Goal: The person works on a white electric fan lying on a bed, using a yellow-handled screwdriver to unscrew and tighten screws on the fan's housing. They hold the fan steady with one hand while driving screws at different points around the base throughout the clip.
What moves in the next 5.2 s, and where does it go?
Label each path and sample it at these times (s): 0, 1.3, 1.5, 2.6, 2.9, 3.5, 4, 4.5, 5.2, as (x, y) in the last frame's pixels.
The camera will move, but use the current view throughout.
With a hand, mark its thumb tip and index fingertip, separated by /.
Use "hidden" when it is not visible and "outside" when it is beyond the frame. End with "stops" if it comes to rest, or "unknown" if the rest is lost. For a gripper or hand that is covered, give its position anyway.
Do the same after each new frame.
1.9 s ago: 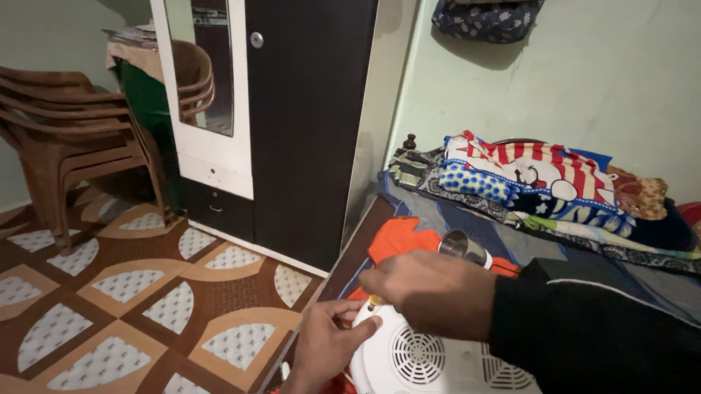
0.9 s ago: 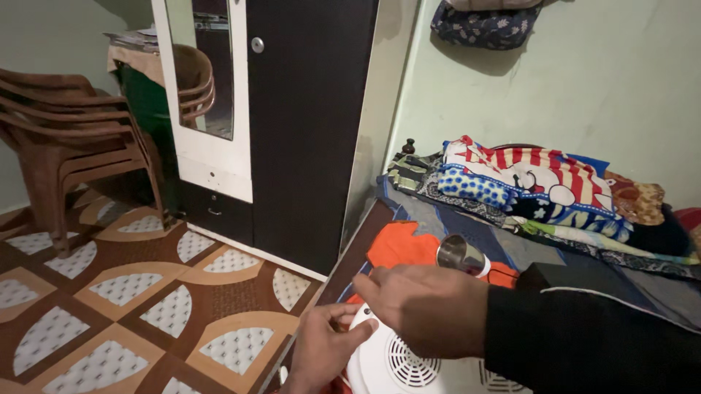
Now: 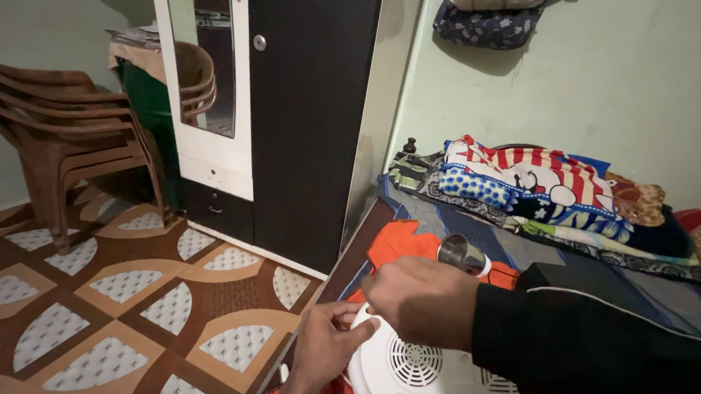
yellow-handled screwdriver: hidden (387, 295) (387, 295) (377, 308) (382, 304) (384, 302) (389, 300) (391, 291) (393, 283)
white vented appliance (fan housing): (456, 363) (457, 362) (457, 362) (452, 365) (451, 363) (448, 361) (449, 358) (448, 352) (446, 352)
right hand: (390, 314)/(394, 310) (411, 304)/(392, 301) (409, 307)/(399, 304) (386, 318)/(410, 312) (385, 314)/(410, 307) (383, 313)/(407, 304) (392, 313)/(404, 302) (393, 303)/(390, 287) (414, 297)/(382, 297)

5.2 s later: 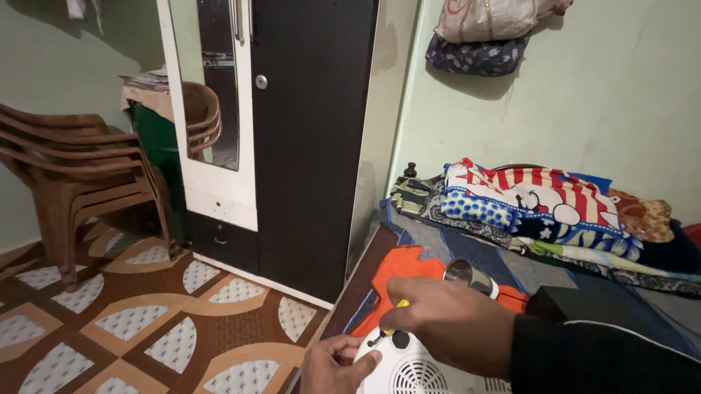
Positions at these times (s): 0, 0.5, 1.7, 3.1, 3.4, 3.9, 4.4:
yellow-handled screwdriver: (398, 313) (395, 314) (384, 323) (374, 335) (375, 334) (382, 335) (402, 311)
right hand: (420, 327)/(388, 327) (410, 333)/(387, 329) (392, 352)/(388, 337) (384, 347)/(399, 333) (390, 352)/(404, 332) (402, 329)/(387, 324) (406, 315)/(401, 301)

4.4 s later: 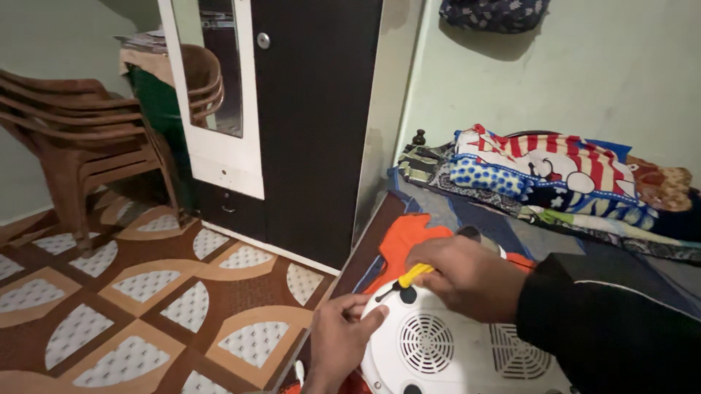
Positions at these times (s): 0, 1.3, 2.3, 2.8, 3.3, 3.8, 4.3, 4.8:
yellow-handled screwdriver: (410, 277) (297, 256) (330, 296) (331, 297) (331, 297) (333, 299) (341, 297) (344, 299)
left hand: (383, 312)/(377, 305) (315, 267)/(311, 281) (347, 301)/(345, 289) (346, 305)/(341, 287) (344, 303)/(337, 289) (347, 306)/(341, 293) (350, 306)/(337, 269) (352, 308)/(346, 297)
right hand: (413, 281)/(409, 267) (379, 311)/(378, 279) (364, 338)/(388, 301) (361, 339)/(390, 303) (358, 332)/(386, 293) (355, 331)/(383, 289) (355, 331)/(383, 297) (346, 331)/(378, 296)

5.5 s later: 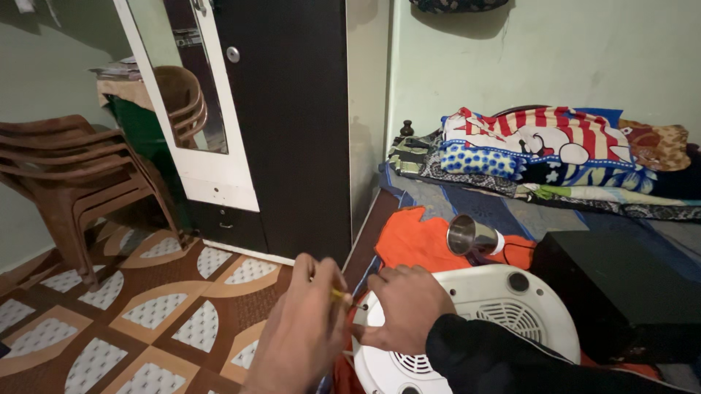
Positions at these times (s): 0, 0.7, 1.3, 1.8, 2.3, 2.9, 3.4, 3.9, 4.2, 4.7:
yellow-handled screwdriver: (341, 295) (336, 295) (332, 295) (326, 305) (333, 309) (334, 309) (339, 306) hidden hidden hidden
left hand: (346, 310)/(336, 291) (340, 297)/(345, 279) (345, 298)/(324, 295) (341, 303)/(316, 321) (347, 309)/(313, 330) (342, 308)/(314, 338) (342, 298)/(311, 326) (335, 301)/(314, 328) (324, 307)/(311, 314) (337, 294)/(319, 306)
right hand: (357, 334)/(381, 295) (358, 334)/(370, 295) (365, 332)/(386, 292) (359, 333)/(385, 296) (358, 334)/(387, 297) (357, 334)/(386, 298) (356, 330)/(384, 296) (350, 331)/(379, 293) (343, 341)/(368, 293) (343, 333)/(373, 293)

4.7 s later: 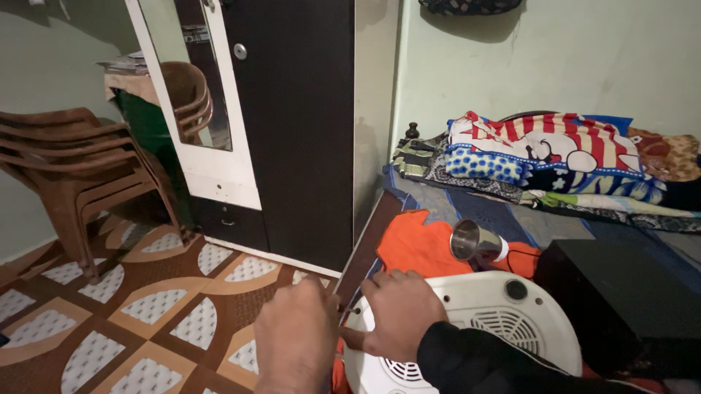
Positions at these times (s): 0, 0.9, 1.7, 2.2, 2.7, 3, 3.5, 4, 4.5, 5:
yellow-handled screwdriver: hidden (343, 307) (334, 311) (319, 311) (322, 310) (323, 310) (322, 310) (324, 310) stops
left hand: (337, 297)/(319, 309) (337, 307)/(340, 301) (344, 317)/(324, 324) (333, 317)/(320, 325) (338, 317)/(319, 329) (338, 318)/(322, 329) (339, 315)/(315, 321) (339, 316)/(319, 324) (342, 309)/(318, 315) (339, 309)/(317, 315)

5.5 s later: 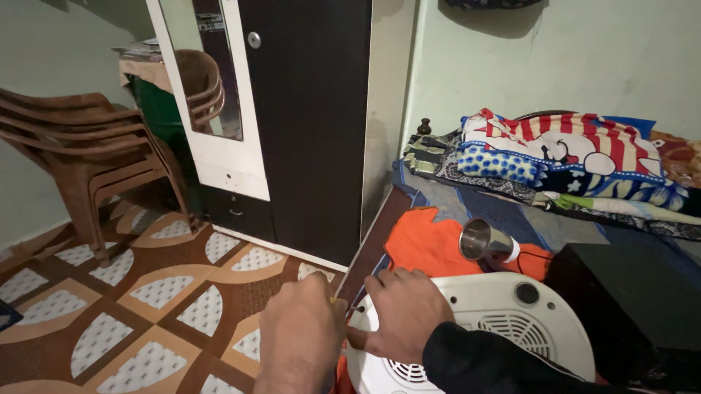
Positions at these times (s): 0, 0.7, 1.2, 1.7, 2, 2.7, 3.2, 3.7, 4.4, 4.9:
yellow-handled screwdriver: (334, 301) (345, 307) (346, 308) (348, 309) hidden hidden hidden hidden hidden (314, 298)
left hand: (342, 304)/(323, 308) (337, 309)/(346, 296) (367, 336)/(341, 319) (340, 317)/(339, 316) (339, 309)/(341, 293) (343, 325)/(343, 324) (338, 327)/(344, 309) (341, 326)/(340, 313) (342, 325)/(337, 317) (322, 306)/(315, 294)
right hand: (346, 333)/(380, 294) (347, 341)/(383, 296) (348, 340)/(379, 288) (347, 338)/(383, 291) (347, 343)/(375, 291) (356, 347)/(369, 291) (342, 352)/(368, 297) (344, 349)/(373, 294) (348, 338)/(377, 293) (357, 330)/(385, 296)

